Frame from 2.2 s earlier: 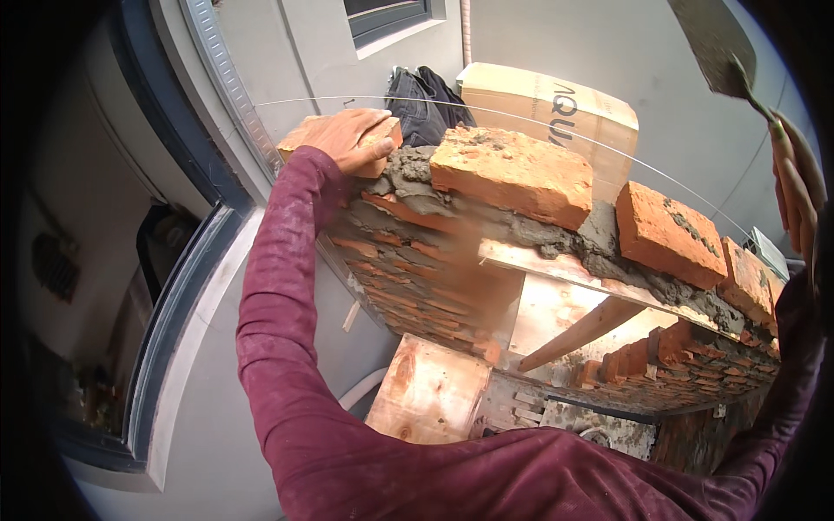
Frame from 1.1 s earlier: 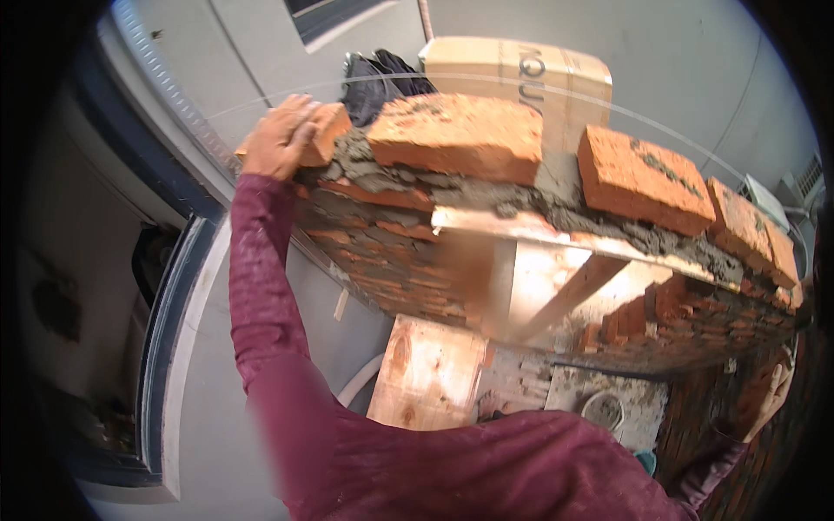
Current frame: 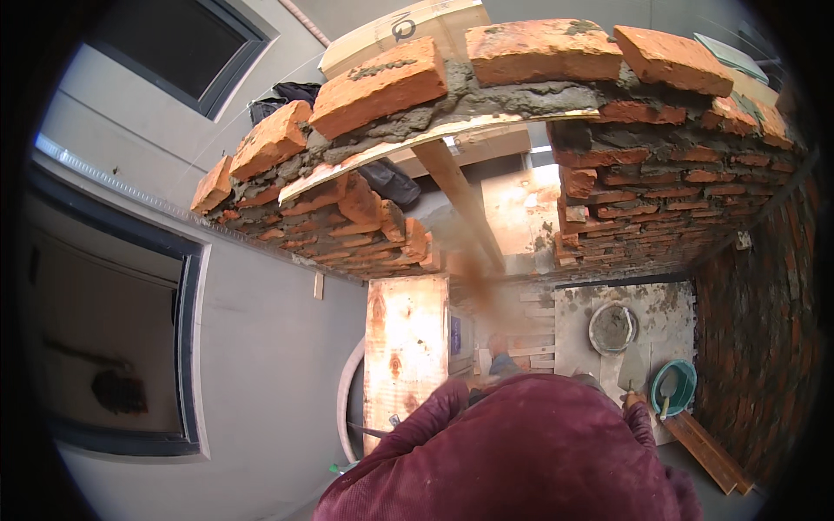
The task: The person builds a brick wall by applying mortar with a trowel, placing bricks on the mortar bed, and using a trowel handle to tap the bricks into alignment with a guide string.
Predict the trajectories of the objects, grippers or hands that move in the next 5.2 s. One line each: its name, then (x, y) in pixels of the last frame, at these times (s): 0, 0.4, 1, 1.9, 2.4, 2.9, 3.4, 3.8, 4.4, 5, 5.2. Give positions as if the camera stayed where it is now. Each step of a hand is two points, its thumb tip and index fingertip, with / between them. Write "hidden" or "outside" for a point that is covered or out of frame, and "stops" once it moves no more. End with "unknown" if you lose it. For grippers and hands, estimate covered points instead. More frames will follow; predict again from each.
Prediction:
steel trowel with wooden handle: (632, 373) (612, 357) (593, 332) (575, 328) (446, 302) (331, 281) (295, 306) (158, 301) (154, 302) (151, 303) (134, 319)
left hand: (487, 382)/(492, 371) (442, 373)/(446, 370) (499, 432)/(501, 421) (506, 384)/(505, 379) (152, 351)/(146, 352) unknown
right hand: (628, 394)/(623, 398) (621, 390)/(626, 386) (604, 356)/(607, 355) (595, 342)/(602, 344) (489, 318)/(488, 307) (378, 316)/(376, 306) (338, 328)/(334, 320) (182, 311)/(185, 302) (175, 299)/(177, 293) (177, 316)/(177, 307) (180, 321)/(179, 313)

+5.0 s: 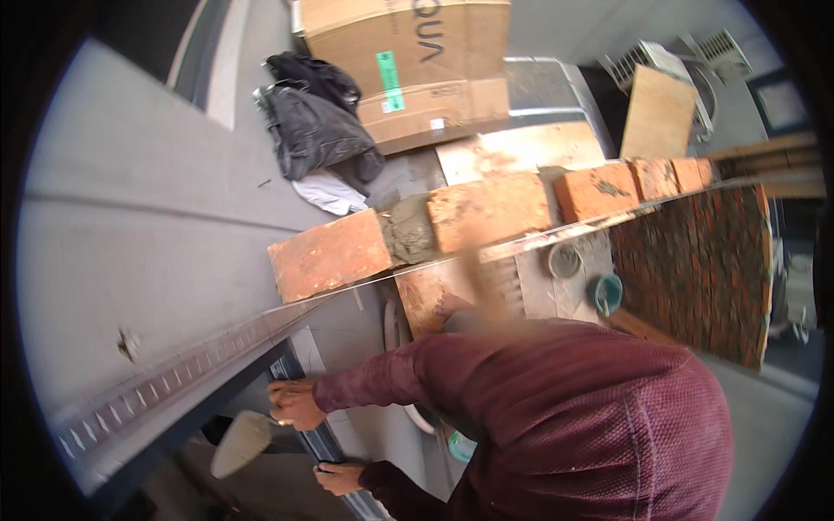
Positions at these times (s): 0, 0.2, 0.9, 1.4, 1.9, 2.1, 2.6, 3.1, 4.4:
steel trowel with wooden handle: (244, 442) (284, 484) (554, 361) (637, 261) (621, 245) (618, 238) (620, 242) (617, 237) (642, 231)
left hand: (319, 465)/(315, 469) (319, 466)/(317, 472) (374, 439)/(361, 431) (579, 194)/(586, 144) (574, 231)/(591, 169) (571, 228)/(589, 168) (575, 226)/(590, 168) (573, 223)/(586, 166) (634, 202)/(626, 165)
right hand: (298, 427)/(287, 418) (356, 430)/(344, 423) (581, 405)/(584, 394) (602, 282)/(605, 284) (589, 237)/(586, 240) (586, 232)/(585, 237) (581, 234)/(582, 239) (581, 235)/(583, 240) (607, 225)/(611, 235)

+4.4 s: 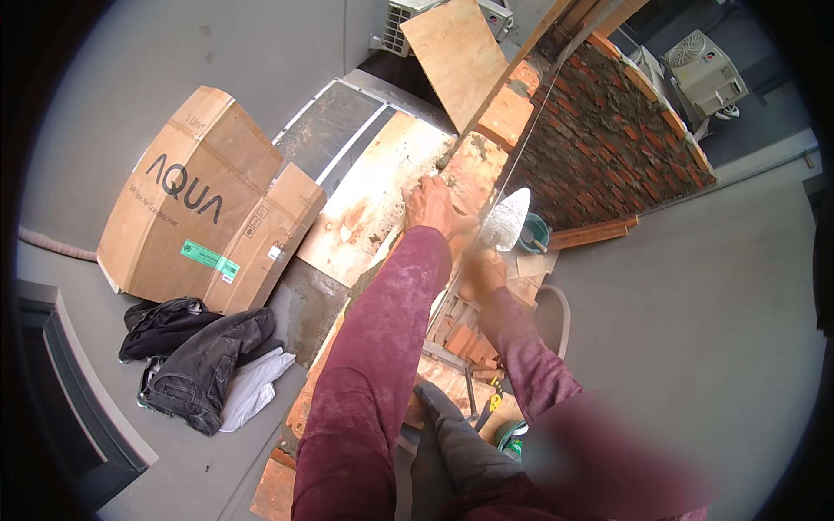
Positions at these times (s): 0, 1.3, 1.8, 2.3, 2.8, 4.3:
steel trowel with wooden handle: (504, 221) (495, 225) (494, 222) (538, 243) (620, 196) (486, 197)
left hand: (471, 220)/(436, 188) (421, 314)/(399, 243) (422, 309)/(397, 241) (422, 315)/(396, 247) (411, 330)/(386, 257) (386, 309)/(363, 293)
right hand: (464, 252)/(478, 251) (459, 256)/(465, 255) (458, 257)/(466, 255) (519, 290)/(521, 286) (524, 253)/(534, 228) (414, 271)/(417, 235)

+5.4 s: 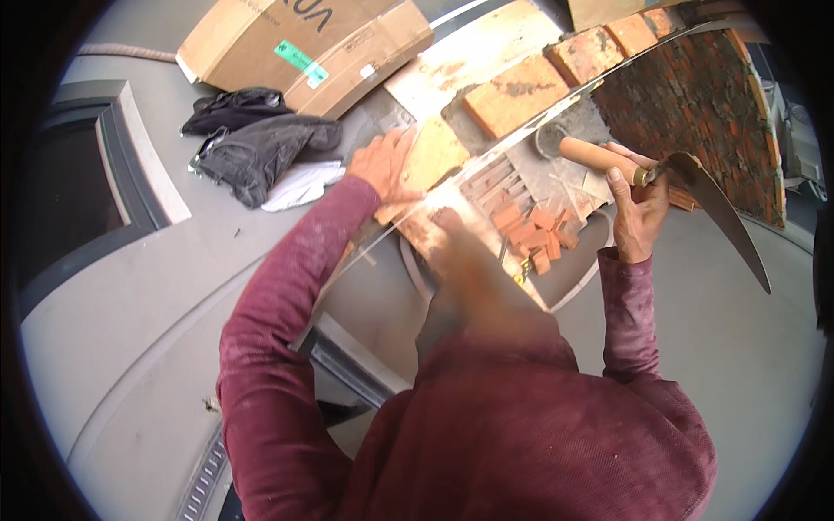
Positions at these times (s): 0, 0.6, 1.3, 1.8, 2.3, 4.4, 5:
steel trowel with wooden handle: (691, 189) (673, 193) (524, 111) (577, 82) (683, 29) (516, 260) (504, 236)
left hand: (418, 193)/(413, 125) (376, 185)/(372, 144) (365, 181)/(358, 159) (156, 331)/(165, 286) (330, 417)/(323, 418) (215, 474)/(210, 482) (216, 467)/(213, 483)
right hand: (611, 167)/(629, 151) (584, 184)/(599, 165) (447, 169)/(449, 128) (477, 136)/(482, 98) (583, 90)/(592, 74) (514, 282)/(521, 279) (506, 262)/(512, 259)

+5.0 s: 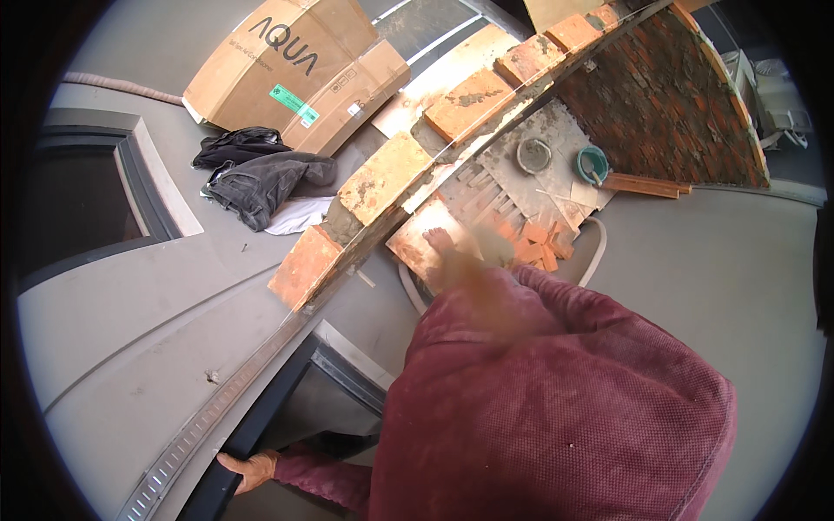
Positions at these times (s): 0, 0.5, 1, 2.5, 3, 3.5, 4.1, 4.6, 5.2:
steel trowel with wooden handle: (493, 247) (506, 236) (479, 222) hidden hidden hidden (483, 193) (513, 141) (465, 182)
left hand: (215, 454)/(212, 476) (225, 462)/(216, 477) (253, 465)/(244, 473) (409, 438)/(407, 438) unknown
right hand: (497, 272)/(503, 269) (527, 263)/(530, 258) (521, 229)/(511, 219) unknown

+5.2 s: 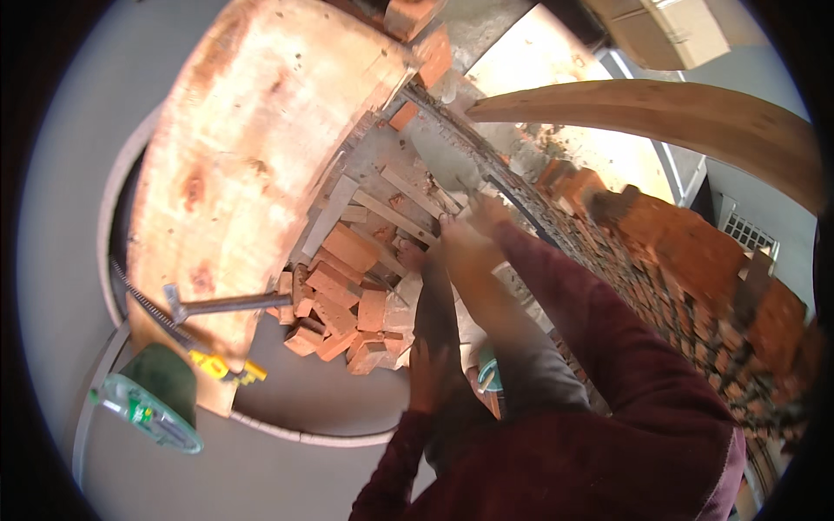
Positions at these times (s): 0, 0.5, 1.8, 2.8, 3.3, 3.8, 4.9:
steel trowel with wooden handle: (452, 167) (397, 100) outside (757, 422) (758, 279) (696, 215) hidden
left hand: (459, 375)/(443, 347) (446, 358)/(434, 354) outside unknown
right hand: (467, 217)/(470, 198) (388, 124)/(399, 117) outside/(574, 517) (702, 470)/(717, 438) (686, 416)/(696, 384) (646, 390)/(652, 362) unknown

